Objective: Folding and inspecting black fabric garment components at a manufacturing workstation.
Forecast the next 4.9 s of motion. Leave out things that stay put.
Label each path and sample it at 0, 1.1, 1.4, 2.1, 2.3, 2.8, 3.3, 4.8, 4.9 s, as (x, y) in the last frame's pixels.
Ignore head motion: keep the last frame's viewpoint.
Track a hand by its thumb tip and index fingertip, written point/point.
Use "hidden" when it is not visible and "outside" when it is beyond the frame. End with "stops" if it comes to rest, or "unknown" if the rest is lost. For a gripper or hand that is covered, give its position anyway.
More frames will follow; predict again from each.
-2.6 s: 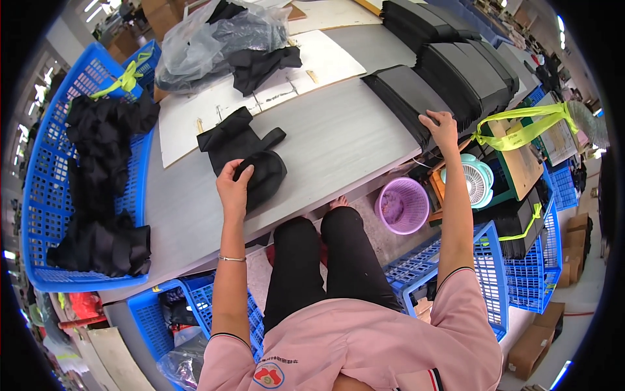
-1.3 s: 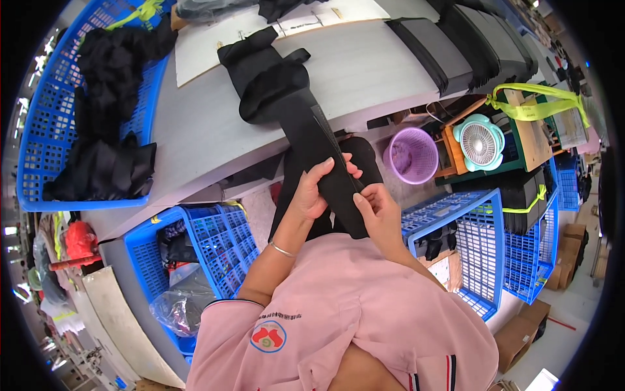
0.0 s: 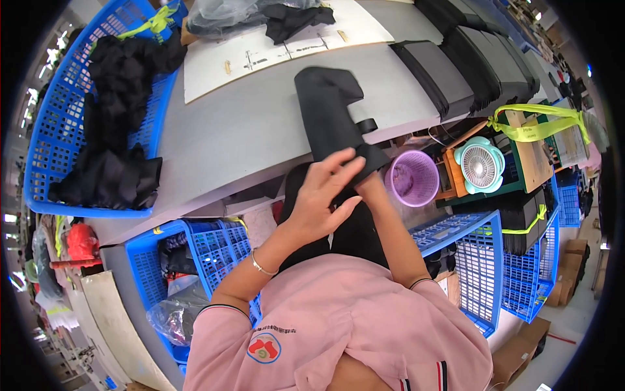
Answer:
black fabric sleeve with loop: (334, 122) (335, 137) (329, 139) (312, 128) (315, 122) (316, 137) (323, 147) hidden hidden
left hand: (344, 198)/(363, 169) (335, 193)/(342, 160) (329, 192)/(329, 159) (289, 183)/(295, 175) (299, 185)/(305, 178) (328, 199)/(327, 187) (284, 213)/(285, 211) (287, 188)/(290, 184) (270, 183)/(273, 178)
right hand: (340, 161)/(341, 149) (362, 156)/(347, 151) (353, 153)/(337, 149) (304, 176)/(302, 164) (311, 173)/(311, 164) (303, 180)/(306, 157) (308, 192)/(310, 180) (444, 270)/(448, 270) (438, 263)/(442, 264)

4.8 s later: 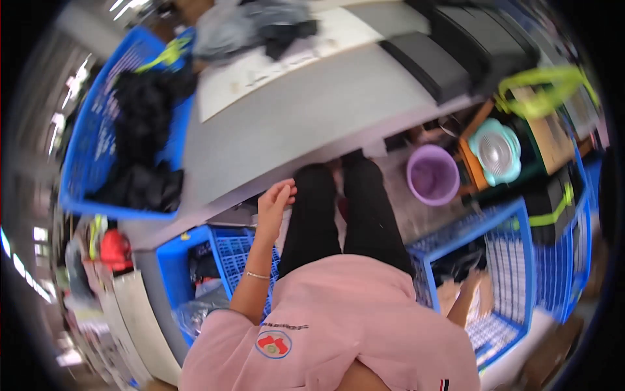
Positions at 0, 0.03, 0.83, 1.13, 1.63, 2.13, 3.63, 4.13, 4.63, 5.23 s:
black fabric sleeve with loop: (288, 36) (288, 36) (288, 36) (287, 38) (268, 131) (295, 142) (312, 212) (330, 225) (273, 220) (286, 198)
left hand: (276, 191)/(281, 187) (261, 188)/(265, 184) (280, 70)/(276, 63) (273, 61)/(264, 50) (268, 156)/(247, 144) (323, 187)/(325, 182) (273, 169)/(288, 171) (323, 219)/(335, 206) (272, 151)/(269, 141) (291, 202)/(291, 178)
right hand: (461, 257)/(465, 257) (453, 251)/(459, 251) (365, 193)/(366, 180) (366, 192)/(368, 178) (311, 173)/(303, 156) (291, 171)/(285, 161) (316, 167)/(312, 172) (256, 203)/(255, 201) (305, 212)/(303, 211) (316, 150)/(305, 153)

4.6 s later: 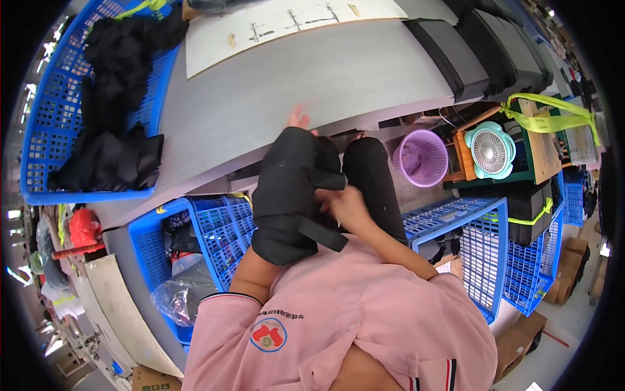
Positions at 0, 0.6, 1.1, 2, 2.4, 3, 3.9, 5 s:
black fabric sleeve with loop: (289, 195) (313, 175) (313, 175) (296, 79) (310, 80) (315, 85) (313, 65) (314, 68)
left hand: (309, 119)/(301, 106) (317, 180)/(320, 152) (320, 185)/(320, 162) (265, 121)/(259, 113) (286, 91)/(290, 84) (305, 103)/(300, 84) (278, 98)/(262, 77) (327, 149)/(328, 138)
right hand: (324, 190)/(321, 188) (365, 132)/(349, 130) (351, 151)/(361, 119) (365, 77)/(360, 75) (325, 90)/(319, 87) (348, 86)/(329, 87) (359, 90)/(366, 70) (443, 93)/(445, 85)

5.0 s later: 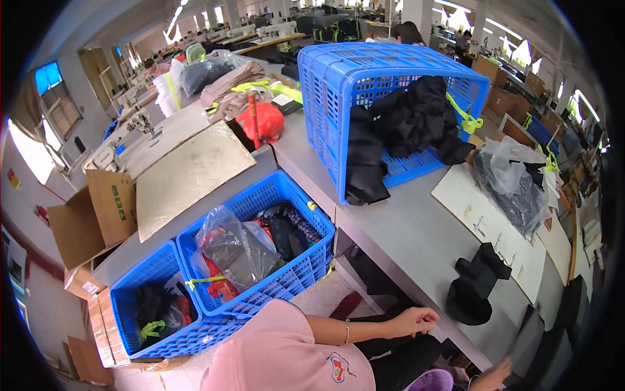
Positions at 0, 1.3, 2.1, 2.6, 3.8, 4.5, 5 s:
black fabric sleeve with loop: (478, 283) (478, 283) (478, 283) (479, 286) (472, 326) (475, 339) (473, 340)
flat black insert panel: hidden (416, 288) (417, 303) (437, 340) hidden hidden hidden
left hand: (434, 326)/(438, 322) (434, 294)/(447, 290) (435, 304)/(441, 299) (451, 297)/(458, 292) (430, 345)/(456, 328) (437, 346)/(467, 340) (438, 348)/(467, 339)
right hand: (498, 363)/(504, 360) (423, 358)/(437, 348) (423, 348)/(434, 344) (431, 363)/(440, 355) (448, 342)/(455, 337) (460, 355)/(462, 344) (460, 354)/(461, 343)

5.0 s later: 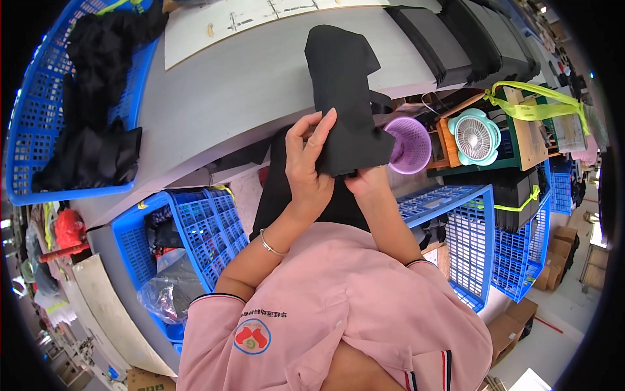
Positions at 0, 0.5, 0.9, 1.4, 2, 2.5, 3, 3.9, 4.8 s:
black fabric sleeve with loop: (348, 104) (345, 101) (351, 89) (316, 80) (304, 90) (307, 109) (315, 158) (333, 177) (417, 245)
left hand: (328, 152)/(335, 115) (324, 158)/(331, 116) (318, 164)/(308, 116) (291, 147)/(293, 128) (316, 158)/(319, 146) (272, 164)/(284, 153) (298, 172)/(297, 157) (309, 168)/(330, 166) (386, 185)/(392, 168)
right hand: (360, 127)/(348, 113) (357, 127)/(346, 112) (337, 127)/(342, 113) (300, 131)/(301, 117) (294, 138)/(295, 130) (290, 167)/(298, 147) (350, 146)/(347, 141) (367, 177)/(369, 166) (426, 256)/(427, 258)

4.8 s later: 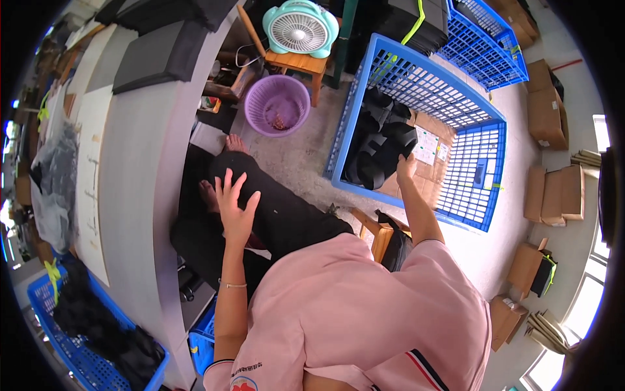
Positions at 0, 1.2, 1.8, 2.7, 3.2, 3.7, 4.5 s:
black fabric sleeve with loop: (383, 154) (376, 162) (383, 158) (410, 167) hidden hidden hidden
left hand: (255, 195)/(243, 177) (253, 156)/(252, 152) (260, 151)/(257, 150) (251, 155)/(251, 151) (240, 158)/(238, 159) (160, 204)/(162, 201) (89, 307)/(83, 331)
right hand: (400, 154)/(404, 153) (380, 170)/(385, 167) (381, 162)/(385, 162) (393, 174)/(398, 178) (352, 173)/(353, 170) (348, 146)/(347, 138) (178, 193)/(170, 190)

